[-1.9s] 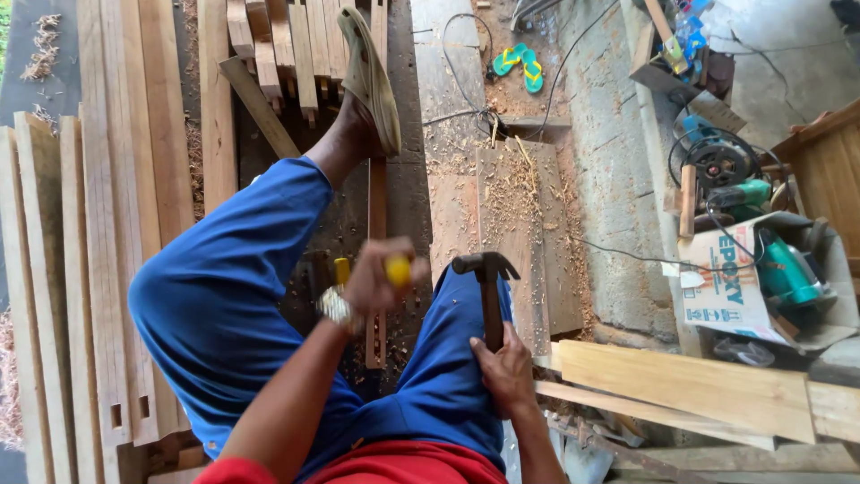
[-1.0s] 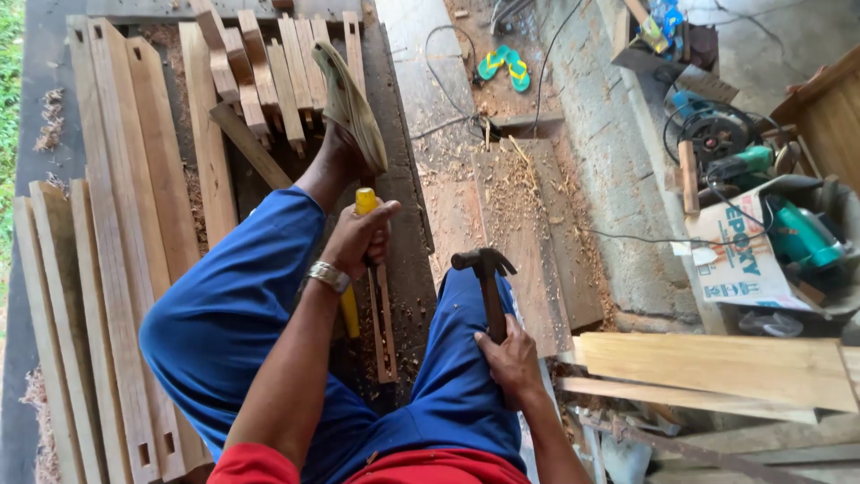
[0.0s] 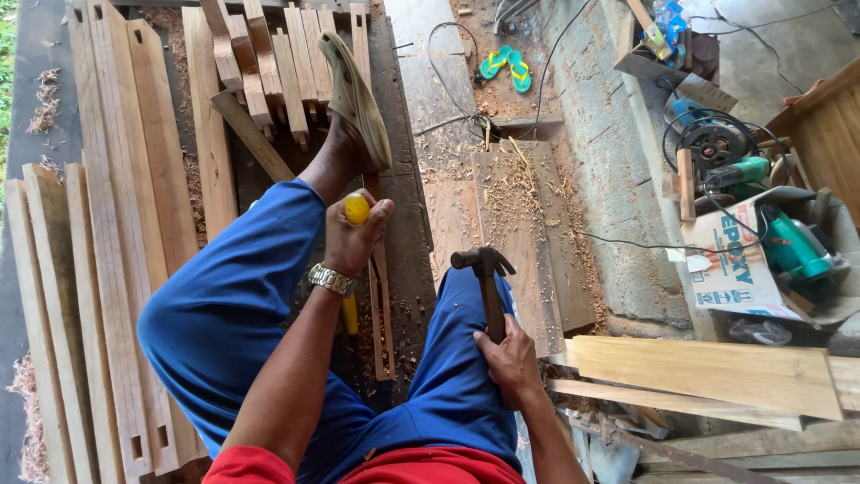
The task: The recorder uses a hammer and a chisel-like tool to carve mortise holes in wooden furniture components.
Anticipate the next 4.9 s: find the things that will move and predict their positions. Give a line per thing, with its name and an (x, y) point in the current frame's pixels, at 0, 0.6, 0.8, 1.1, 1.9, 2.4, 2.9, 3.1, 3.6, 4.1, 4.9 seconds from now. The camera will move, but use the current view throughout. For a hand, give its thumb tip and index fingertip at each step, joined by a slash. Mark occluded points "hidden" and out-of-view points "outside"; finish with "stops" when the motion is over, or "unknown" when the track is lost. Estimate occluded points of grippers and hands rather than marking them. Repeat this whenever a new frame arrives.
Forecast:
claw hammer with wooden handle: (489, 292) (491, 263) (520, 217) (603, 131) (682, 146) (428, 243) (727, 201) (424, 249) (614, 171) (433, 258) (470, 285)
yellow-handled chisel: (357, 215) (394, 215) (393, 215) (393, 217) (388, 229) (390, 236) (386, 239) (392, 244) (385, 238) (377, 240) (364, 245)
left hand: (387, 200)/(379, 218) (426, 213)/(406, 226) (425, 213)/(403, 226) (425, 214)/(401, 228) (419, 227)/(400, 239) (416, 240)/(407, 232) (415, 237)/(397, 246) (415, 244)/(404, 241) (412, 238)/(394, 248) (409, 245)/(404, 233) (399, 242)/(383, 255)
right hand: (475, 333)/(492, 335) (473, 311)/(493, 308) (493, 267)/(519, 263) (514, 203)/(544, 202) (548, 192)/(587, 197) (447, 295)/(463, 268) (584, 177)/(606, 186) (450, 290)/(460, 266) (528, 222)/(552, 220) (443, 301)/(455, 284) (457, 327)/(481, 318)

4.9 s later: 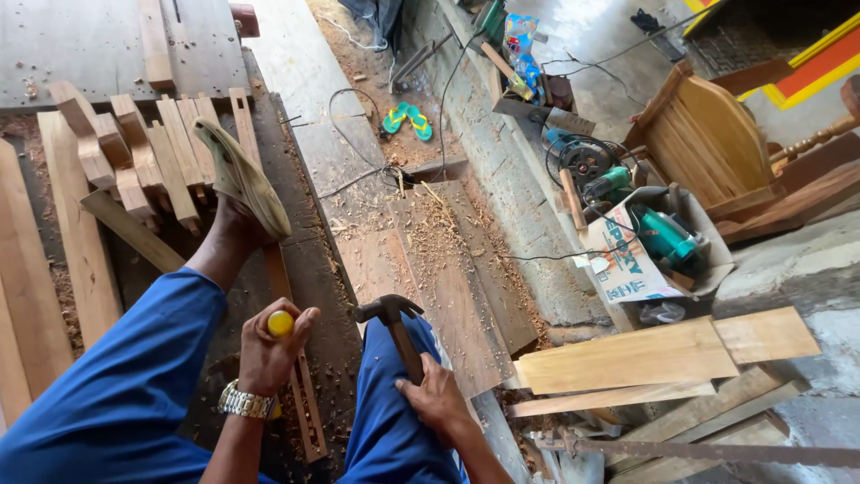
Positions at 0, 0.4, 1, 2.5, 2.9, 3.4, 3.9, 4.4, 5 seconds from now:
claw hammer with wooden handle: (402, 339) (406, 343) (416, 341) (412, 336) (408, 344) (409, 292) (479, 195) (369, 278) (330, 319)
yellow-handled chisel: (279, 327) (281, 383) (269, 299) (294, 288) (290, 290) (295, 294) (293, 298) (295, 310) (295, 317)
left hand: (316, 315)/(302, 331) (315, 357)/(301, 377) (290, 269)/(286, 281) (320, 279)/(310, 288) (319, 279)/(305, 294) (321, 283)/(304, 296) (320, 288)/(303, 302) (319, 298)/(306, 302) (317, 310)/(306, 305)
right hand: (397, 384)/(421, 368) (398, 386)/(422, 370) (406, 382)/(426, 374) (404, 380)/(425, 368) (401, 385)/(419, 380) (397, 348)/(420, 342) (401, 253)/(429, 243) (374, 338)/(399, 318) (361, 355)/(366, 327)

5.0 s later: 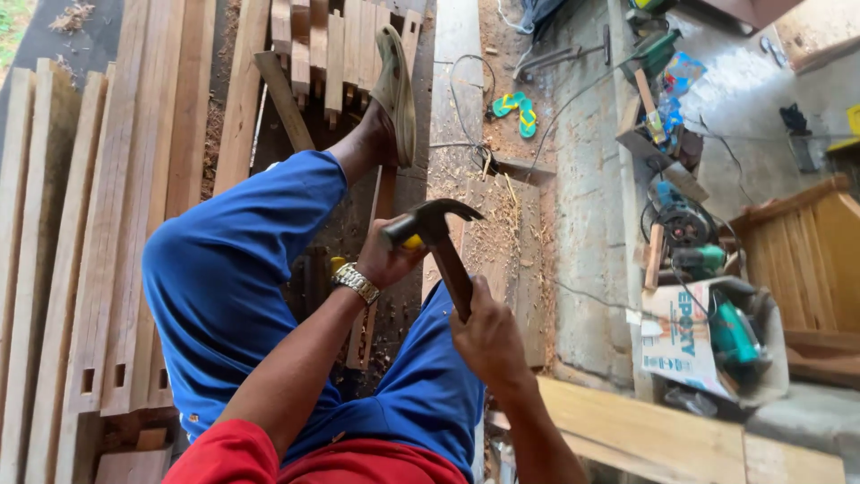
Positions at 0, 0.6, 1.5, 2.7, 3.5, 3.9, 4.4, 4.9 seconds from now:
claw hammer with wooden handle: (449, 258) (793, 324) (726, 315) (468, 322) (478, 329) stops
yellow-handled chisel: (413, 242) (411, 242) (413, 245) (383, 298) (395, 193) (398, 211) (383, 208) (394, 208)
left hand: (435, 245)/(425, 235) (439, 246)/(415, 250) (441, 248)/(416, 254) (418, 296)/(396, 301) (424, 182)/(406, 195) (426, 206)/(411, 213) (413, 196)/(400, 204) (426, 199)/(411, 210)
right hand: (463, 304)/(476, 281) (709, 255)/(741, 269) (579, 275)/(601, 286) (449, 358)/(480, 344) (458, 363)/(476, 357) (464, 362)/(481, 357) (465, 362)/(484, 357) (464, 363)/(490, 354)

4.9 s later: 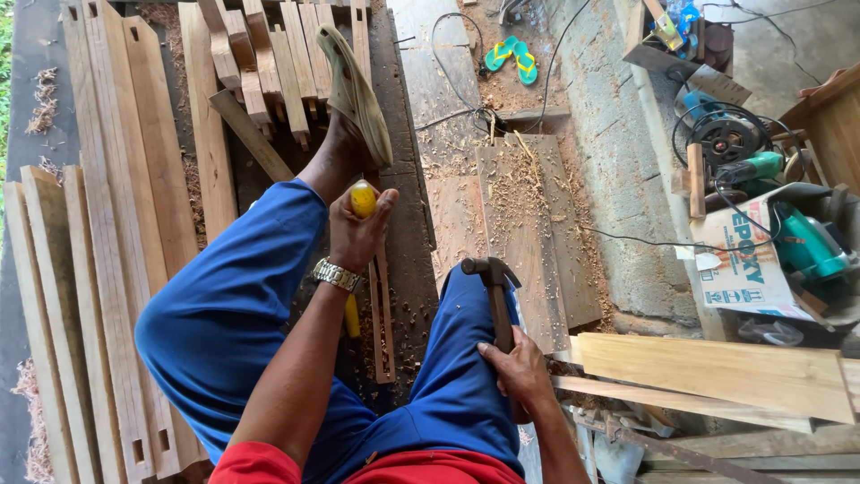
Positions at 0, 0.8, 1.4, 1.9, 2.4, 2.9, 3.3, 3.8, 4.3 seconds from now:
claw hammer with wooden handle: (497, 304) (527, 225) (424, 245) (706, 221) (454, 236) (425, 258) (491, 227) (419, 271) (430, 263)
yellow-handled chisel: (363, 210) (393, 219) (384, 238) (382, 237) (377, 245) (380, 250) (375, 247) (381, 263) hidden
left hand: (393, 192)/(382, 207) (424, 213)/(401, 228) (414, 226)/(402, 221) (416, 230)/(396, 242) (409, 240)/(404, 235) (399, 243)/(394, 244) (410, 247)/(394, 251) (408, 257)/(395, 250) (406, 256)/(391, 255)
right hand: (482, 346)/(510, 330) (495, 279)/(526, 277) (444, 290)/(465, 264) (531, 237)/(557, 234) (457, 291)/(481, 273) (448, 303)/(460, 278) (471, 282)/(499, 280) (435, 311)/(453, 292) (432, 303)/(453, 289)

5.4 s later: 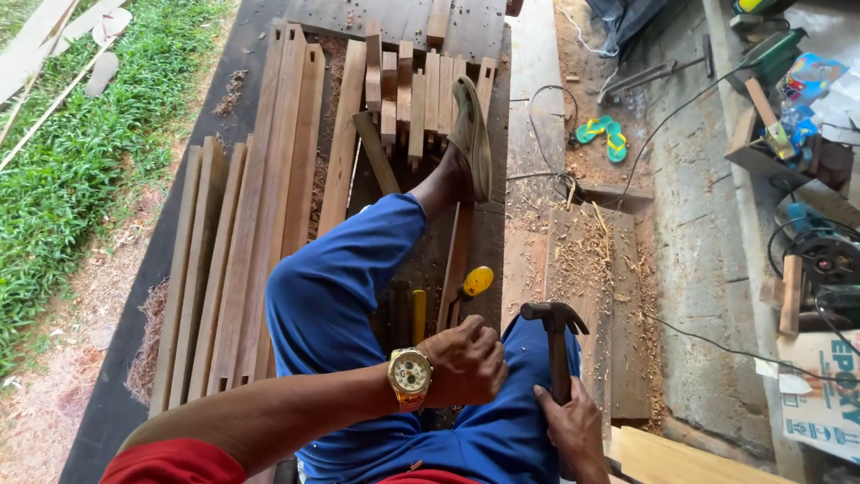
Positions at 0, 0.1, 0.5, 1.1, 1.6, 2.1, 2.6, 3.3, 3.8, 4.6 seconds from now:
claw hammer with wooden handle: (558, 352) (560, 351) (538, 349) (544, 348) (544, 345) (547, 343) (547, 344) (552, 345) (562, 348) (560, 347)
yellow-handled chisel: (472, 288) (472, 288) (472, 288) (472, 288) (452, 277) (444, 277) (456, 235) (456, 211) (464, 225) (466, 227)
left hand: (486, 373)/(476, 358) (490, 374)/(479, 360) (500, 393)/(468, 391) (507, 305)/(501, 259) (488, 281)/(473, 289) (481, 273)/(464, 287) (475, 212)/(472, 223) (479, 199)/(480, 209) (495, 216)/(483, 227) (498, 223)/(483, 236)
right hand: (537, 389)/(563, 387) (537, 388)/(561, 392) (520, 387)/(548, 384) (524, 387)/(553, 382) (524, 384)/(549, 380) (526, 380)/(549, 379) (525, 381)/(543, 382) (530, 381)/(552, 374) (539, 382)/(560, 377) (538, 383)/(558, 381)

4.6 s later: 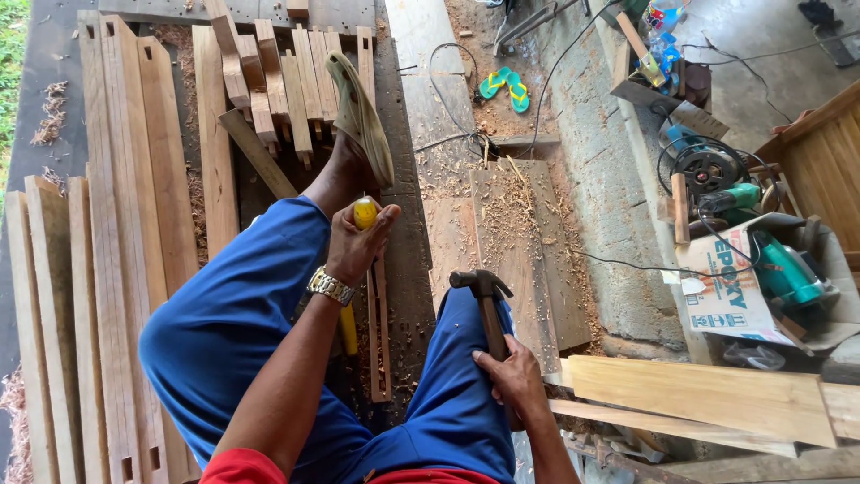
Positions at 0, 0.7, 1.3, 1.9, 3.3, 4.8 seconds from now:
claw hammer with wooden handle: (489, 315) (512, 231) (426, 239) (738, 216) (434, 260) (470, 311)
yellow-handled chisel: (365, 222) (391, 226) (392, 230) (386, 245) (377, 263) (364, 217)
left hand: (396, 211)/(386, 226) (421, 222)/(401, 236) (416, 230)/(403, 236) (414, 240)/(392, 251) (400, 255)/(381, 271) (389, 205)/(377, 221)
right hand: (476, 354)/(495, 346) (487, 290)/(511, 281) (461, 284)/(468, 275) (613, 188)/(645, 204) (438, 313)/(464, 300) (464, 353)/(483, 342)

